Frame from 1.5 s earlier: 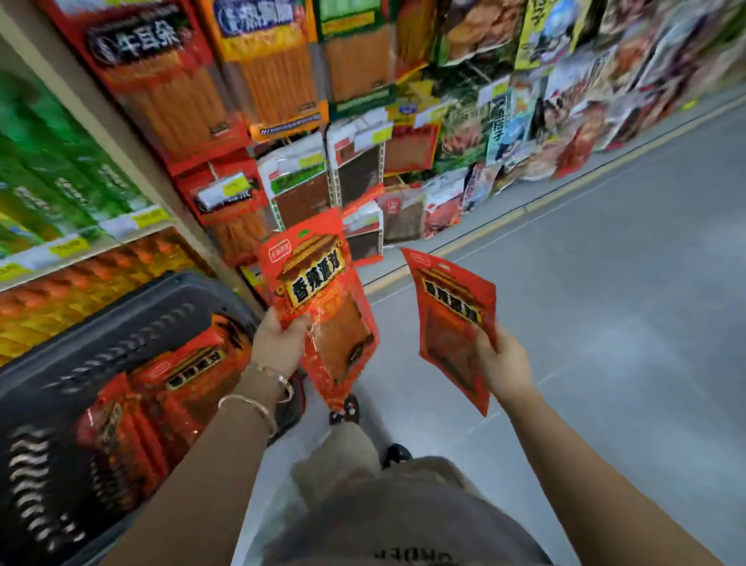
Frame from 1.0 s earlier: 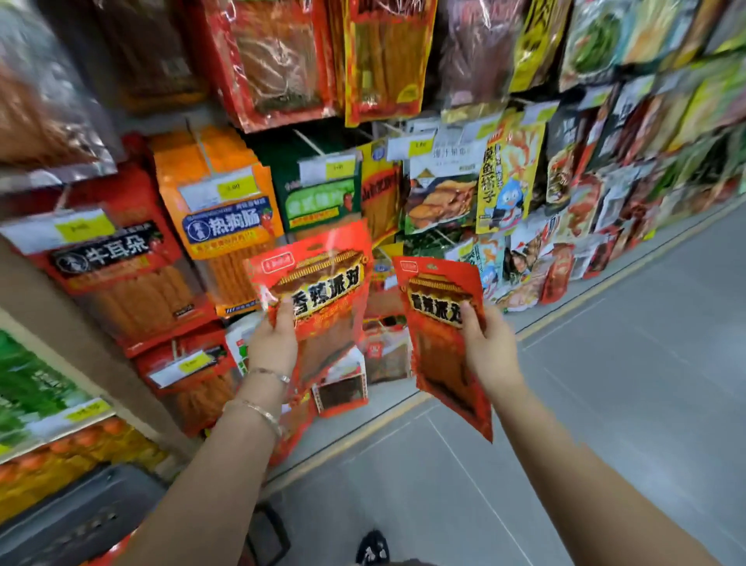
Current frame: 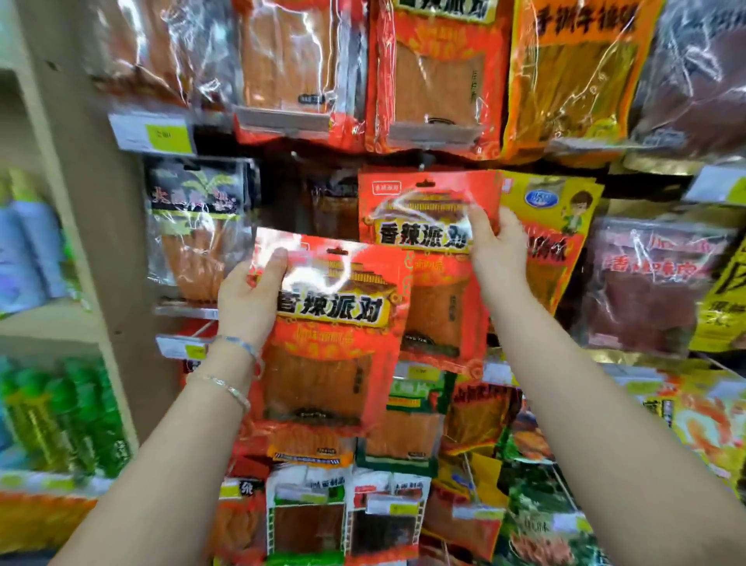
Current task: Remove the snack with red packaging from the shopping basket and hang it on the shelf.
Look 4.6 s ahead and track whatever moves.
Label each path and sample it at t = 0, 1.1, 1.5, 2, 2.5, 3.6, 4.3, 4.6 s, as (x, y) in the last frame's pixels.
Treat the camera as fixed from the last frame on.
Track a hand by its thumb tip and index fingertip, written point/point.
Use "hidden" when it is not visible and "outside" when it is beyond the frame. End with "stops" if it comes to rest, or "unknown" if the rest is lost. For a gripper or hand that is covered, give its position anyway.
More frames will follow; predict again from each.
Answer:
red snack packet: (429, 263) (423, 225) (418, 179) hidden hidden hidden hidden hidden
red snack packet: (326, 333) (353, 292) (418, 287) (426, 252) (414, 246) (400, 250) hidden hidden
left hand: (282, 246)/(284, 269) (296, 211)/(317, 243) (334, 206)/(332, 171) (394, 190)/(393, 141) (373, 259)/(380, 225) (364, 347)/(371, 336) outside unknown
right hand: (472, 207)/(466, 209) (444, 219)/(467, 194) (452, 206)/(458, 206) (467, 172)/(467, 179) (465, 240)/(494, 190) (415, 358)/(417, 342) outside outside

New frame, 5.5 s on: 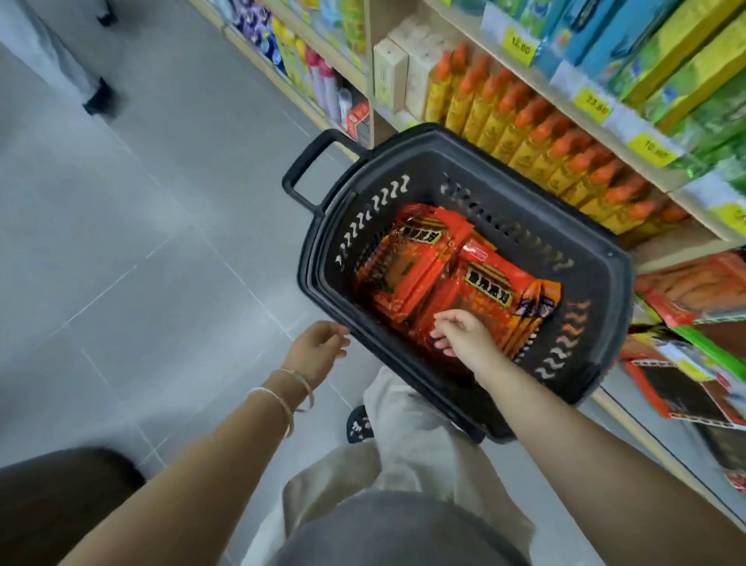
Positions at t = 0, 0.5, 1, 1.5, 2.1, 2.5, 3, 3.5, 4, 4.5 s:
red snack packet: (410, 259) (410, 259) (445, 246) (372, 224) (356, 224) (354, 223) (393, 186) (606, 381) outside hidden
red snack packet: hidden hidden (393, 229) (406, 242) (419, 254) (430, 260) (498, 266) outside outside hidden
left hand: (337, 335)/(348, 331) (347, 262)/(357, 262) (372, 238)/(376, 244) (354, 196)/(344, 201) (338, 213)/(328, 215) (340, 212)/(333, 212) (392, 168)/(390, 176) (602, 331)/(597, 331) outside unknown
right hand: (437, 320)/(431, 319) (417, 270)/(420, 276) (474, 266)/(469, 266) (432, 257)/(430, 256) (420, 264)/(426, 273) (447, 268)/(450, 272) (519, 266)/(513, 276) outside outside unknown

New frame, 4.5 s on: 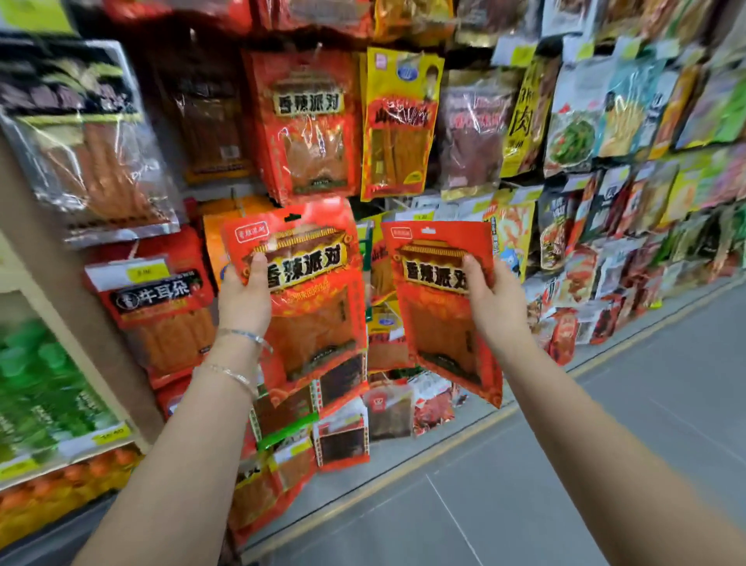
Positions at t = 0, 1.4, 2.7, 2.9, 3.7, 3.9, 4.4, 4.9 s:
red snack packet: (303, 298) (297, 168) (342, 120) (342, 124) (321, 127) (318, 127) (322, 135) hidden
red snack packet: (445, 306) (343, 129) hidden hidden hidden hidden hidden hidden
left hand: (257, 251)/(245, 253) (250, 107)/(260, 119) (299, 58)/(289, 12) (303, 66)/(294, 15) (304, 184)/(285, 152) (302, 181)/(281, 155) (298, 249)/(301, 240) outside
right hand: (468, 255)/(461, 267) (350, 80)/(345, 89) (355, 43)/(371, 52) (354, 56)/(368, 65) (344, 163)/(341, 124) (341, 163)/(334, 124) (346, 240)/(343, 237) (437, 562)/(434, 562)

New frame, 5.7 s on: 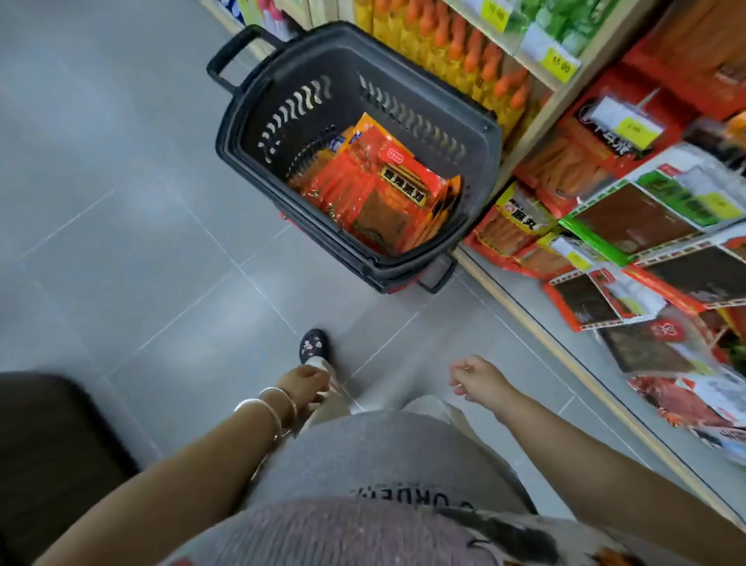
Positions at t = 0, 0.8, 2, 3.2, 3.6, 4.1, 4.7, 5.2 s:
red snack packet: (392, 204) (392, 204) (358, 162) (317, 118) (318, 83) (347, 83) (558, 313) outside
red snack packet: hidden hidden (409, 172) (380, 182) (392, 145) (422, 221) (551, 511) outside
left hand: (325, 378)/(329, 386) (281, 146)/(290, 144) (320, 137)/(311, 153) (304, 114)/(301, 123) (310, 85)/(309, 92) (339, 69)/(346, 91) (577, 285)/(557, 269) outside
right hand: (455, 371)/(450, 372) (384, 207)/(388, 211) (351, 171)/(370, 193) (380, 188)/(402, 199) (393, 158)/(398, 169) (415, 258)/(422, 255) (579, 523)/(581, 513) outside

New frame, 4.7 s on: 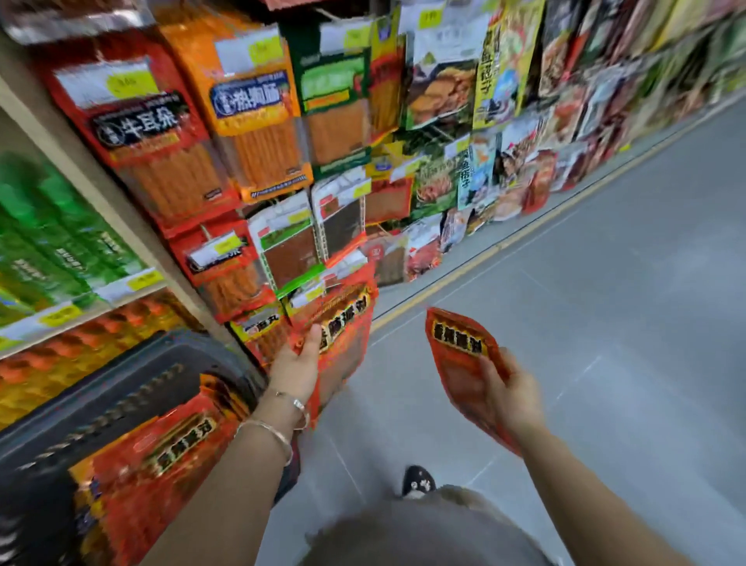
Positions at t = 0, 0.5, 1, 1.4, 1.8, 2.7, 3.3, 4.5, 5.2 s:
red snack packet: (335, 338) (324, 152) outside outside outside outside outside outside outside
red snack packet: (472, 376) (443, 141) outside outside outside outside hidden hidden hidden
left hand: (315, 323)/(303, 329) (279, 97)/(277, 105) outside outside outside outside outside outside (334, 231)/(337, 230)
right hand: (480, 358)/(474, 354) (468, 104)/(460, 113) outside outside outside outside outside outside (401, 205)/(397, 197)

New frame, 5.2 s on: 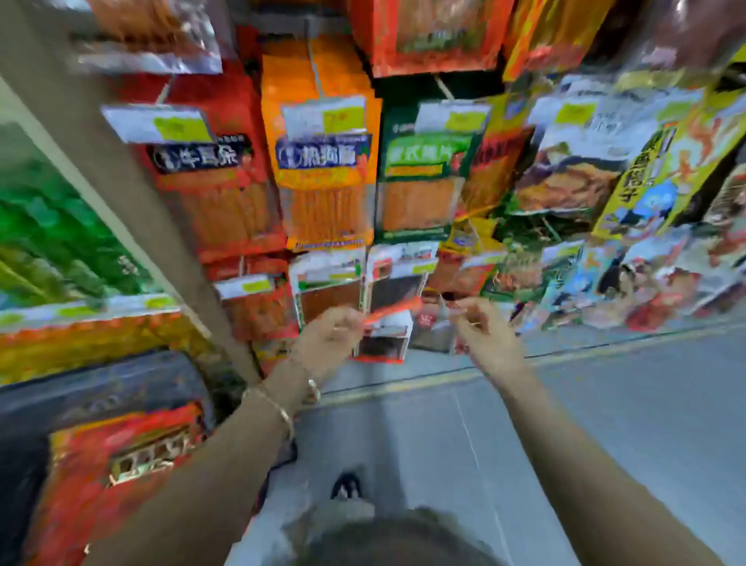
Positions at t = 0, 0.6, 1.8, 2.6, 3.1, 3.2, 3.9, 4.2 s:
red snack packet: (140, 473) (140, 473) (147, 468) (77, 483) outside outside outside outside
red snack packet: hidden hidden hidden hidden (132, 476) (142, 475) (130, 473) (97, 469)
left hand: (356, 328)/(361, 325) outside outside (2, 539)/(0, 541) outside outside outside outside
right hand: (453, 321)/(451, 311) outside (155, 472)/(184, 451) (90, 492)/(111, 480) (137, 465)/(166, 454) (133, 478)/(182, 454) (160, 458)/(165, 461) (87, 457)/(103, 464)

